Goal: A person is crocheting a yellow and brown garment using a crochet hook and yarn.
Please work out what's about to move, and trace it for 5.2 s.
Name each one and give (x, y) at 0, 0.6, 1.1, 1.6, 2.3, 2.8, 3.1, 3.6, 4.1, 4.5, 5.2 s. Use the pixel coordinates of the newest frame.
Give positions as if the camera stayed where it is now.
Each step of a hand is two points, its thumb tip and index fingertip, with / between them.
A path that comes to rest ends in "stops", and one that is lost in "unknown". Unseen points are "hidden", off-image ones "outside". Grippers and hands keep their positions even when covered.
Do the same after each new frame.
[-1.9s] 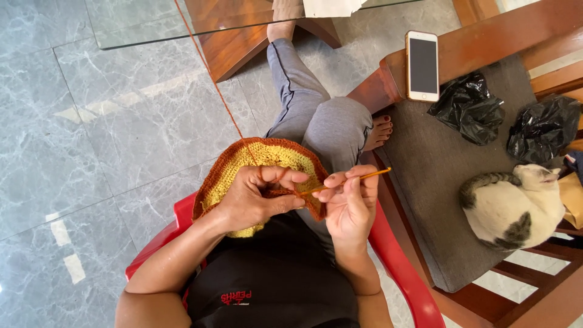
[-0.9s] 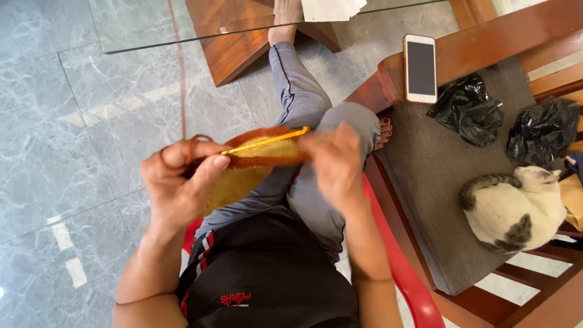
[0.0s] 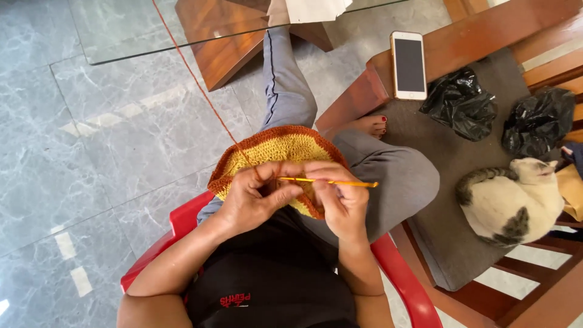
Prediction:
orange metal crochet hook: (328, 181) (308, 191) (308, 183) (316, 165) (280, 193) (311, 178) (313, 166) (292, 201) (321, 181) (301, 187) (324, 182)
yellow and brown crochet piece: (278, 166) (271, 167) (261, 169) (253, 172) (257, 170) (256, 174) (260, 178) (259, 173) (257, 177) stops
left hand: (305, 191)/(307, 171) (284, 191)/(262, 133) (277, 193)/(266, 137) (271, 190)/(270, 147) (267, 184)/(261, 140) (273, 188)/(269, 163) (254, 175)/(256, 174) (275, 179)/(250, 127) (264, 180)/(259, 144) (280, 185)/(267, 141) (260, 190)/(265, 161)
right hand: (314, 178)/(307, 174) (288, 183)/(285, 177) (303, 176)/(300, 169) (322, 163)/(312, 165) (272, 190)/(272, 189) (306, 173)/(302, 175) (314, 165)/(308, 165) (277, 175)/(275, 173) (314, 176)/(310, 177) (287, 174)/(289, 175) (319, 181)/(312, 180)

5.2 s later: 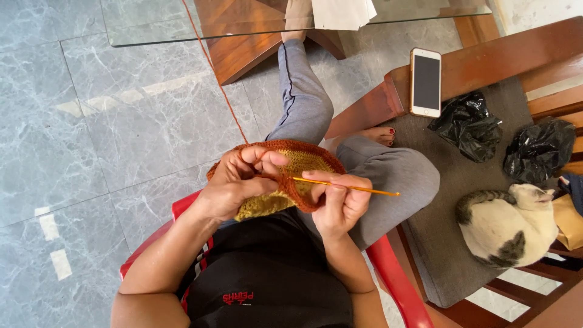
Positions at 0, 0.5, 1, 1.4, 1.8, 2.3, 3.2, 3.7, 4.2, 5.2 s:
orange metal crochet hook: (346, 186) (345, 189) (313, 190) (328, 172) (329, 176) (318, 186) (334, 200) (343, 207) (306, 196) (349, 176)
left hand: (277, 188)/(285, 159) (282, 194)/(290, 165) (291, 178)/(286, 151) (272, 173)/(268, 179) (238, 152)/(267, 146) (294, 187)/(268, 117) (285, 178)/(275, 130) (280, 183)/(279, 146) (298, 190)/(285, 133) (278, 180)/(282, 177)
right hand: (342, 185)/(333, 183) (343, 187)/(336, 185) (300, 187)/(298, 180) (327, 172)/(321, 170) (327, 177)/(322, 175) (311, 180)/(306, 176) (318, 184)/(318, 185) (341, 201)/(337, 202) (296, 191)/(297, 196) (352, 176)/(347, 174)

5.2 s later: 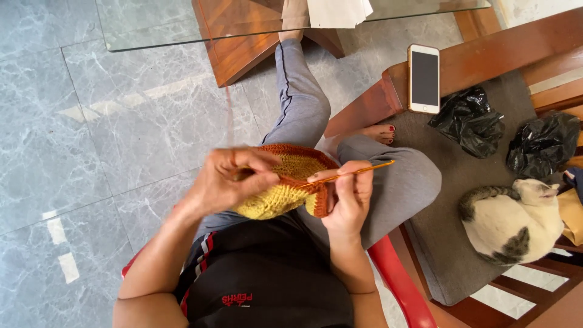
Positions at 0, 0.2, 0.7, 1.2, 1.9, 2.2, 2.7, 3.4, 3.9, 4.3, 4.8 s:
orange metal crochet hook: (346, 175) (349, 174) (305, 194) (312, 197) (342, 206) (340, 194) (312, 195) (337, 189) (299, 197) (333, 217) (343, 185)
left hand: (274, 180)/(278, 177) (252, 175)/(264, 182) (295, 190)/(258, 124) (292, 195)/(262, 122) (284, 204)/(279, 132) (286, 195)/(284, 141) (291, 200)/(280, 134) (281, 191)/(288, 150) (287, 192)/(284, 144) (278, 188)/(281, 154) (260, 171)/(267, 181)
right hand: (349, 174)/(344, 172) (350, 174)/(345, 172) (297, 185)/(297, 186) (296, 190)/(303, 190) (339, 204)/(335, 202) (339, 193)/(334, 191) (297, 187)/(305, 189) (337, 188)/(338, 187) (292, 195)/(292, 202) (329, 208)/(337, 215) (345, 185)/(345, 185)

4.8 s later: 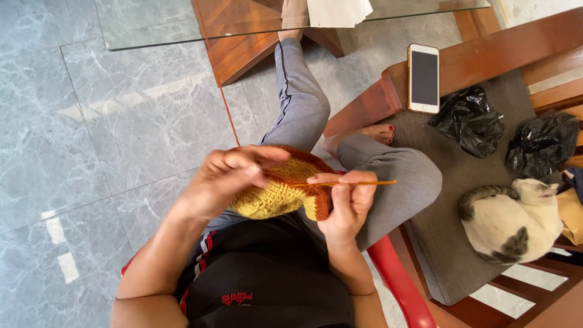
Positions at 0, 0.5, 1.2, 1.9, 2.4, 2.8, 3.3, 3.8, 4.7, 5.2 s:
orange metal crochet hook: (343, 184) (306, 196) (338, 215) (314, 198) (322, 206) (336, 209) (332, 194) (340, 198) (335, 187) (219, 98)
yellow and brown crochet piece: (278, 184) (276, 180) (275, 184) (274, 183) (275, 186) (271, 187) (269, 187) (269, 188) (262, 184) (239, 182)
left hand: (259, 171)/(267, 180) (296, 191)/(275, 131) (281, 188)/(276, 141) (297, 201)/(285, 137) (281, 194)/(279, 140) (276, 192)/(283, 151) (290, 195)/(293, 154) (281, 198)/(293, 151) (296, 186)/(301, 179) (175, 130)/(174, 128)
right hand: (344, 184)/(345, 184) (294, 191)/(301, 194) (337, 215)/(337, 215) (306, 198)/(312, 198) (318, 205)/(327, 210) (335, 210)/(343, 214) (333, 193)/(343, 195) (339, 198)/(348, 199) (326, 186)/(333, 184) (316, 169)/(314, 170)

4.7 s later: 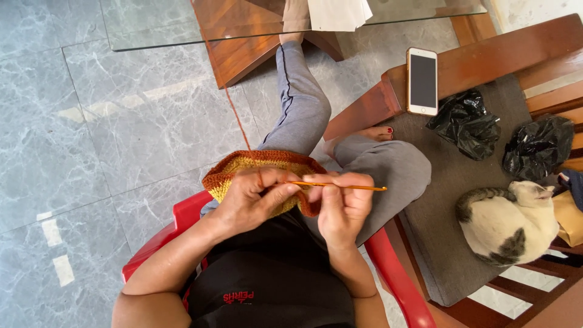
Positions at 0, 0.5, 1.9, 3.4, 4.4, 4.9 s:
orange metal crochet hook: (337, 186) (226, 97) (314, 229) (341, 197) (301, 231) (344, 242)
yellow and brown crochet piece: (266, 182) (244, 180) (278, 196) (283, 206) (293, 206) (289, 208)
left hand: (299, 184)/(305, 178) (183, 128)/(183, 126) (286, 216)/(278, 160) (280, 202)/(278, 157) (282, 193)/(275, 159) (281, 204)/(280, 185)
right hand: (328, 185)/(336, 183) (319, 168)/(317, 169) (291, 204)/(293, 201) (333, 196)/(326, 193) (290, 208)/(279, 207) (323, 224)/(318, 227)

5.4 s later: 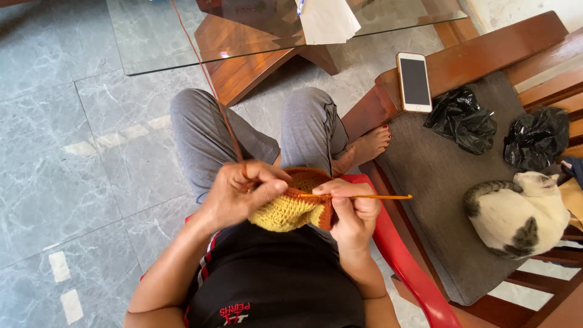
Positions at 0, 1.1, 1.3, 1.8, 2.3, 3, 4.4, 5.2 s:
orange metal crochet hook: (353, 196) (354, 197) (332, 201) (345, 197) (313, 207) (345, 214) (337, 182) (331, 210)
left hand: (286, 188)/(283, 189) (290, 197)/(290, 168) (301, 203)/(298, 166) (295, 228)/(298, 156) (301, 202)/(290, 150) (286, 202)/(290, 161) (298, 192)/(295, 187) (301, 204)/(295, 155)
right hand: (339, 196)/(334, 196) (339, 195)/(333, 195) (313, 190)/(311, 191) (328, 193)/(323, 194) (306, 205)/(304, 205) (341, 212)/(333, 210) (312, 207)/(318, 157) (312, 197)/(316, 191)

